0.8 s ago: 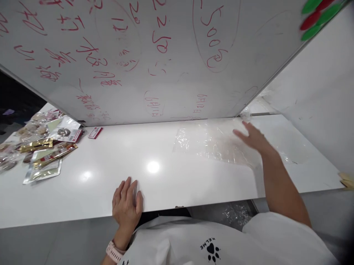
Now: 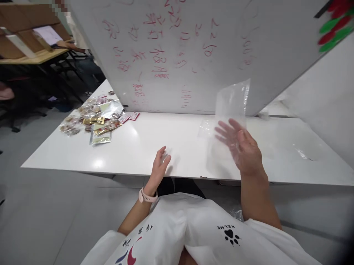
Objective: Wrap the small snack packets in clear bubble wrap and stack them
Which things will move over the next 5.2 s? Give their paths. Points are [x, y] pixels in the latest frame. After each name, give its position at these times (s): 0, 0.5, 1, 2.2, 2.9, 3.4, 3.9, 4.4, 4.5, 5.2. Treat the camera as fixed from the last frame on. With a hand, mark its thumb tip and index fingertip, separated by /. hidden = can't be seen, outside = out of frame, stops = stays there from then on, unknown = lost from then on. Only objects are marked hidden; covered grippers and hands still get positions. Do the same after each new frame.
clear plastic wrap sheet: [231, 121] [186, 150] [184, 153] [185, 151] [182, 154] [182, 154] [182, 154] [183, 153] stops
small red and white snack packet: [133, 116] [133, 116] [134, 117] [183, 159] [175, 163] [176, 164] [178, 164] stops
left hand: [169, 155]/[167, 147] [153, 148]/[154, 147] [130, 121]/[130, 116] [185, 162]/[185, 147] [157, 172]/[158, 172] [163, 173]/[166, 170] [174, 166]/[174, 168] [174, 160]/[173, 164] [176, 161]/[175, 164] [178, 161]/[180, 158]
right hand: [241, 132]/[229, 120] [211, 136]/[203, 136] [193, 154]/[192, 145] [193, 154]/[189, 148] [188, 176]/[185, 167] [178, 167]/[173, 161] [197, 173]/[195, 172] [214, 165]/[215, 170] [219, 163]/[220, 168] [184, 168]/[178, 162]

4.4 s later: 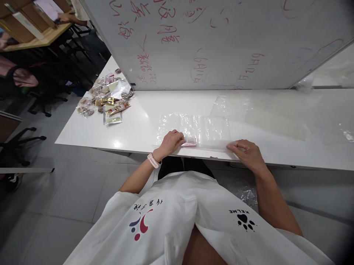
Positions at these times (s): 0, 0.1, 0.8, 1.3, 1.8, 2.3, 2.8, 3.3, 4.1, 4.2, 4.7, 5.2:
clear plastic wrap sheet: [194, 132] [195, 133] [196, 133] [195, 135] [194, 134] [194, 131] [193, 130] [194, 130] [204, 129] [204, 129] [207, 129] [195, 123]
small red and white snack packet: [189, 142] [191, 143] [190, 144] [189, 146] [189, 145] [191, 136] [190, 135] [190, 135] [195, 133] hidden hidden hidden
left hand: [184, 140]/[183, 143] [185, 141]/[184, 144] [188, 140]/[190, 138] [165, 142]/[160, 144] [191, 148]/[190, 143] [188, 132]/[185, 135] [187, 128]/[188, 128] [166, 143]/[165, 142] [192, 135]/[190, 129] [196, 138]/[194, 127] [201, 143]/[203, 131] [193, 141]/[198, 137]
right hand: [227, 145]/[228, 150] [233, 143]/[233, 148] [194, 148]/[188, 142] [194, 149]/[187, 143] [194, 148]/[188, 143] [194, 132]/[194, 133] [194, 131]/[190, 131] [192, 132]/[189, 130] [192, 133]/[190, 136] [194, 132]/[191, 137] [221, 142]/[222, 141] [197, 130]/[195, 134]

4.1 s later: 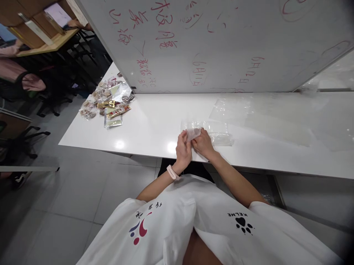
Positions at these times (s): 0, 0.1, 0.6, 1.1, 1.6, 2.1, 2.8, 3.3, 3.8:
clear plastic wrap sheet: [202, 133] [202, 133] [205, 133] [193, 127] [185, 130] [186, 132] [190, 128] [192, 129] [202, 145]
small red and white snack packet: [193, 137] hidden hidden hidden hidden hidden [190, 129] [192, 130] [203, 144]
left hand: [190, 139]/[188, 133] [193, 143]/[191, 131] [199, 147]/[201, 135] [192, 145]/[196, 141] [184, 146]/[188, 145] [186, 145]/[187, 136] [187, 121]/[182, 126] [188, 132]/[192, 125] [194, 149]/[196, 145]
right hand: [190, 137]/[189, 140] [192, 136]/[190, 141] [219, 147]/[221, 146] [194, 135]/[192, 139] [184, 142]/[178, 136] [191, 152]/[186, 138] [196, 123]/[195, 119] [195, 128]/[192, 128] [199, 151]/[198, 144]

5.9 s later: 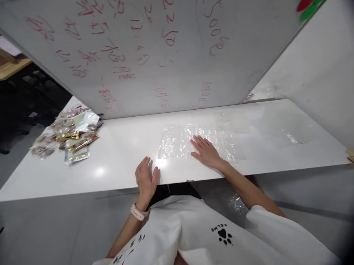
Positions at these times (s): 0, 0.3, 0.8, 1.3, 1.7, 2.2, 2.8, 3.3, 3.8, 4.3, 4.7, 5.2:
clear plastic wrap sheet: [194, 142] [175, 153] [180, 149] [173, 151] [144, 164] [157, 156] stops
clear plastic wrap sheet: [218, 141] [197, 149] [196, 141] [189, 145] [191, 144] [215, 145] [210, 144] stops
long orange-red snack packet: [83, 143] [83, 143] [83, 143] [83, 143] [83, 143] [83, 143] [86, 145] [106, 140] [80, 135] [96, 128] [155, 151] [158, 154]
gold foil snack packet: [67, 136] [67, 136] [67, 136] [67, 136] [67, 136] [67, 136] [67, 136] [67, 136] [77, 138] [93, 134] [157, 163] [161, 160]
left hand: [155, 168]/[150, 158] [140, 166]/[129, 157] [156, 161]/[151, 151] [145, 163]/[144, 163] [104, 177]/[101, 174] [120, 171]/[116, 159] [94, 145]/[88, 145] [94, 148]/[97, 145] [71, 141]/[72, 135] [92, 135]/[86, 137] [155, 157]/[149, 153] [161, 167]/[156, 159]
right hand: [191, 153]/[189, 140] [176, 155]/[175, 144] [210, 143]/[213, 141] [201, 148]/[203, 149] [197, 151]/[203, 144] [211, 146]/[217, 137] [164, 163]/[162, 154] [165, 163]/[162, 154] [165, 163]/[162, 154] [164, 161]/[163, 152] [170, 156]/[168, 147] [167, 160]/[166, 151]

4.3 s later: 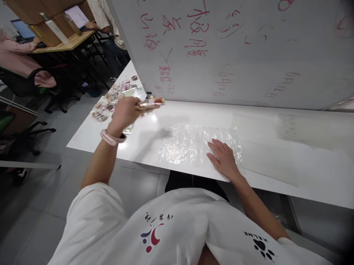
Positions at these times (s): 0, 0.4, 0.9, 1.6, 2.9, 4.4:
clear plastic wrap sheet: [200, 146] [202, 147] [202, 147] [202, 148] [190, 145] [194, 148]
long orange-red snack packet: [150, 103] [204, 143] [207, 148] [199, 144] [198, 154] [206, 153]
gold foil snack packet: [148, 109] [206, 157] [213, 156] [211, 152] [206, 162] [215, 162]
left hand: [149, 110]/[142, 110] [203, 147]/[194, 141] [205, 158]/[200, 148] [201, 160]/[201, 149] [189, 159]/[192, 156] [198, 150]/[194, 145]
right hand: [209, 154]/[208, 144] [220, 151]/[216, 140] [212, 153]/[212, 143] [243, 154]/[247, 159] [195, 151]/[190, 149] [208, 147]/[205, 140]

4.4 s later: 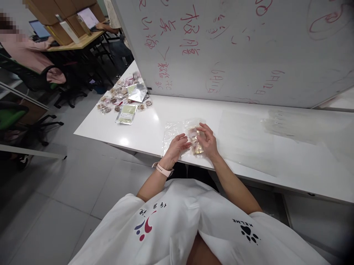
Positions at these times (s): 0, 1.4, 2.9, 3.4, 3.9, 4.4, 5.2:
clear plastic wrap sheet: [185, 137] [197, 137] [202, 132] [199, 140] [205, 147] [231, 163] outside
long orange-red snack packet: [193, 138] [199, 140] [205, 136] [201, 144] [204, 149] [230, 165] outside
gold foil snack packet: [198, 143] [202, 138] [123, 99] stops
left hand: [188, 138]/[186, 134] [201, 137]/[201, 138] [206, 138]/[201, 135] [203, 128]/[207, 131] [206, 135]/[206, 132] [230, 159]/[241, 160] [195, 148]/[195, 137]
right hand: [198, 135]/[196, 130] [195, 139]/[194, 138] [201, 142]/[206, 130] [205, 147]/[207, 135] [205, 150]/[203, 148] [238, 155]/[225, 152] outside

